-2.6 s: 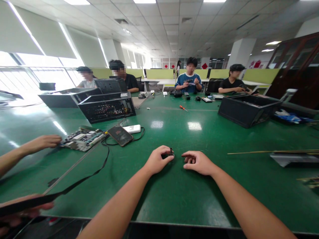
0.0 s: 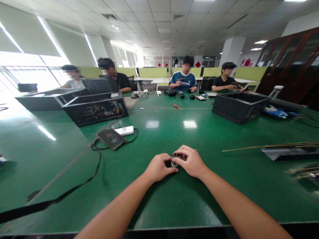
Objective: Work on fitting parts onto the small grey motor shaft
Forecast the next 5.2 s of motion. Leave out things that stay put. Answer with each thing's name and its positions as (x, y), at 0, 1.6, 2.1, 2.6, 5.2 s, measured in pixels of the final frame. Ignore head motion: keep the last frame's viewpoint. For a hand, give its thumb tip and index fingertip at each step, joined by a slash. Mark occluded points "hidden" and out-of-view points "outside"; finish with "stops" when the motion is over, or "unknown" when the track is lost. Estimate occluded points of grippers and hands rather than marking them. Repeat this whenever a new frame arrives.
small grey motor with shaft: (174, 163) (67, 183) (64, 187) (53, 198) (53, 198)
left hand: (178, 170)/(174, 166) (74, 186)/(73, 179) (74, 188)/(76, 181) (136, 190)/(134, 180) unknown
right hand: (173, 159)/(173, 156) (165, 167)/(164, 165) (66, 209)/(68, 200) (146, 188)/(147, 182) (163, 189)/(164, 178)

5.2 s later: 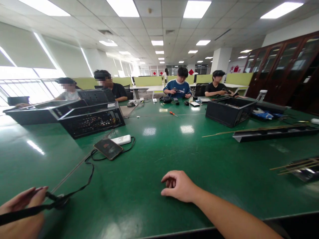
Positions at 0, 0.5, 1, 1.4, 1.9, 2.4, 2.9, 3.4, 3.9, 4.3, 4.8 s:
small grey motor with shaft: (60, 201) (113, 202) (132, 202) (173, 166) (170, 166) (169, 165) (171, 138) (171, 140) (169, 173) (169, 172) (164, 177)
right hand: (162, 196)/(162, 185) (162, 196)/(162, 185) (172, 174)/(169, 168) (178, 167)/(176, 158) (176, 170)/(174, 165) (175, 169)/(173, 167) (177, 140)/(175, 138) (176, 142)/(174, 139) (176, 175)/(174, 173) (177, 174)/(174, 172) (171, 179)/(169, 178)

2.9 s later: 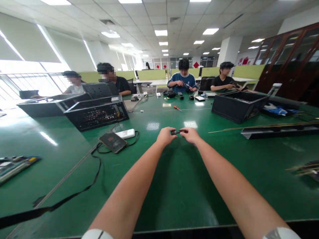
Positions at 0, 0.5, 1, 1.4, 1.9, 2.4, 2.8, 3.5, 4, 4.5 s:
small grey motor with shaft: (175, 132) (174, 133) (173, 167) (173, 165) (168, 170) (168, 171) (169, 171) (169, 170) stops
left hand: (176, 137)/(177, 130) (174, 137)/(175, 130) (172, 173)/(172, 165) (173, 172)/(172, 164) (167, 177)/(169, 170) (167, 177)/(170, 169) (170, 178)/(172, 169) (172, 176)/(174, 168) stops
right hand: (181, 134)/(178, 131) (179, 136)/(178, 133) (180, 169)/(178, 167) (181, 168)/(178, 166) (175, 173)/(173, 171) (176, 174)/(174, 172) (176, 174)/(174, 172) (177, 174)/(177, 171) (180, 172)/(179, 170) (180, 172)/(180, 169)

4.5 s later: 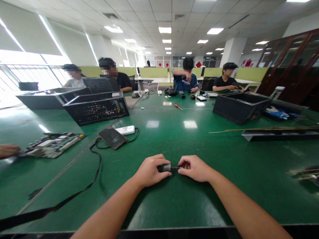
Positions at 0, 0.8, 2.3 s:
small grey motor with shaft: (167, 168) (174, 167) (174, 167)
left hand: (170, 174)/(172, 166) (178, 176)/(178, 165) (177, 174)/(177, 167)

